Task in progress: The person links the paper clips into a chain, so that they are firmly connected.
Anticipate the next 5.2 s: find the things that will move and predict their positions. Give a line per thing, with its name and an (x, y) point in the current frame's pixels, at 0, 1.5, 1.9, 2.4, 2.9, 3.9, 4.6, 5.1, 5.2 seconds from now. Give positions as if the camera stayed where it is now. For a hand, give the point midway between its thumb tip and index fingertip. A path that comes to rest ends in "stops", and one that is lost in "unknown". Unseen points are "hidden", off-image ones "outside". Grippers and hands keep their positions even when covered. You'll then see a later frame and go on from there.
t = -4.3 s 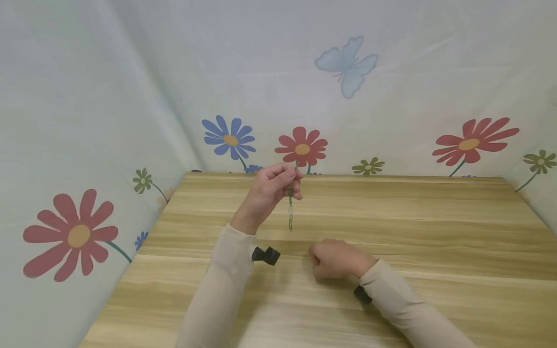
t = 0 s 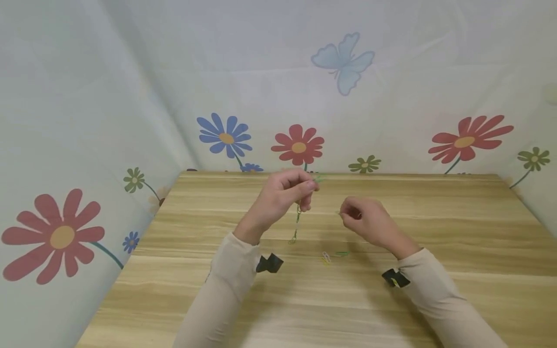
paper clip chain: (298, 213) (312, 218) (317, 230) (305, 225) (308, 214) (301, 211) (303, 214) (310, 220) (312, 221)
green paper clip: (316, 180) (336, 191) hidden hidden hidden hidden hidden hidden hidden
green paper clip: (339, 213) (347, 195) (347, 199) (330, 189) (315, 172) (314, 170) (318, 174) (326, 184) (327, 184)
white paper clip: (327, 256) (327, 256) (327, 256) (327, 256) (327, 256) hidden hidden (349, 204) (348, 204)
left hand: (309, 189) (324, 196) (331, 205) (320, 196) (308, 184) (306, 182) (308, 185) (316, 191) (317, 192)
right hand: (336, 217) (342, 197) (343, 196) (332, 222) (334, 254) (319, 251) (325, 229) (343, 205) (343, 204)

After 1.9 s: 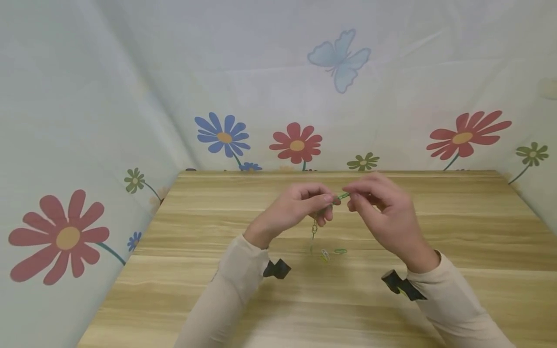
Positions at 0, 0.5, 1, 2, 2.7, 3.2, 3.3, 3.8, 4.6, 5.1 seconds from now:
paper clip chain: (314, 227) (303, 223) (306, 212) (298, 209) (301, 212) (308, 218) (309, 219) (312, 219) (314, 223) (315, 223)
green paper clip: (344, 196) (327, 187) (312, 170) (311, 168) (315, 172) (323, 182) (324, 182) (329, 186) (336, 196) (335, 199)
white paper clip: (325, 253) (325, 253) (325, 253) hidden hidden (346, 201) (345, 201) (340, 204) (344, 194) (339, 198)
left hand: (328, 202) (317, 194) (305, 182) (303, 180) (305, 182) (313, 189) (314, 189) (316, 192) (324, 198) (323, 198)
right hand: (341, 193) (330, 220) (333, 252) (318, 249) (323, 227) (340, 202) (340, 201) (336, 198) (342, 195) (337, 199)

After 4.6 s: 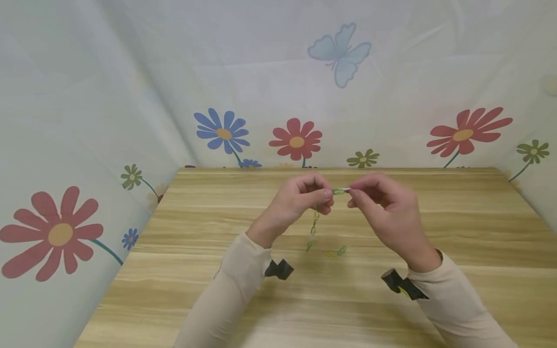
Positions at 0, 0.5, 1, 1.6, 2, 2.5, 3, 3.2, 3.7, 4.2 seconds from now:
paper clip chain: (315, 219) (316, 220) (318, 220) (317, 221) (312, 221) (309, 215) (328, 225) (324, 227) (327, 227) (321, 211)
white paper clip: (346, 189) (341, 193) (341, 193) (339, 193) (338, 194) (343, 190) (346, 192) (348, 192) (348, 190) (333, 185)
left hand: (325, 194) (324, 194) (325, 193) (326, 192) (325, 190) (321, 184) (335, 195) (337, 200) (333, 198) (328, 183)
right hand: (344, 191) (339, 194) (339, 193) (337, 194) (337, 197) (344, 191) (347, 191) (348, 191) (350, 192) (337, 199)

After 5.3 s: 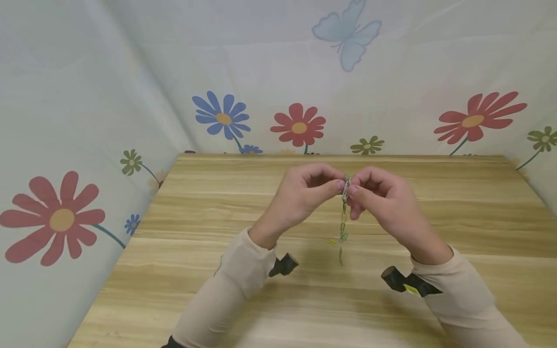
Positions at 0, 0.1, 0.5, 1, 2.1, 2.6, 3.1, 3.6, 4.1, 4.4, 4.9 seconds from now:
paper clip chain: (344, 217) (343, 213) (339, 210) (337, 205) (342, 210) (345, 215) (339, 210) (338, 210) (338, 217) (338, 207) (344, 209)
left hand: (338, 183) (337, 184) (335, 182) (328, 176) (333, 180) (328, 188) (321, 183) (323, 186) (322, 182) (320, 178) (327, 188)
right hand: (341, 192) (342, 196) (340, 198) (336, 194) (337, 198) (337, 197) (333, 197) (335, 194) (331, 198) (336, 196) (345, 194)

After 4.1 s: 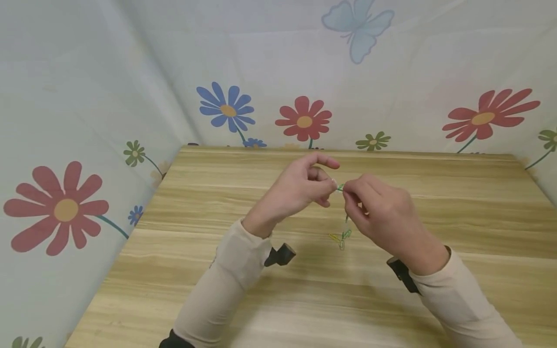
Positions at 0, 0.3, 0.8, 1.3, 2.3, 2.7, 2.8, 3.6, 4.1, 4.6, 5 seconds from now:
paper clip chain: (346, 213) (346, 203) (354, 205) (356, 209) (353, 203) (350, 204) (349, 202) (351, 205) (357, 206) (369, 216) (332, 202)
left hand: (330, 177) (328, 173) (336, 183) (336, 181) (335, 183) (342, 182) (342, 182) (335, 169) (323, 166) (329, 175) (331, 178)
right hand: (340, 193) (345, 192) (355, 190) (355, 188) (353, 184) (351, 183) (352, 183) (350, 193) (352, 197) (357, 211) (345, 190)

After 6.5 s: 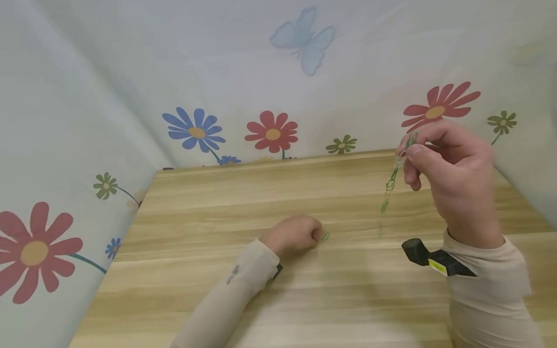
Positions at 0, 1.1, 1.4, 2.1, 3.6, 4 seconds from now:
paper clip chain: (392, 181) (369, 199) (390, 206) (366, 216) (327, 224) (302, 234)
yellow paper clip: hidden hidden hidden (308, 200) (300, 192) (303, 196)
left hand: (306, 239) (304, 248) (299, 224) (306, 196) (287, 178) (289, 185)
right hand: (403, 152) (385, 165) (384, 168) (351, 179) (318, 203) (311, 204)

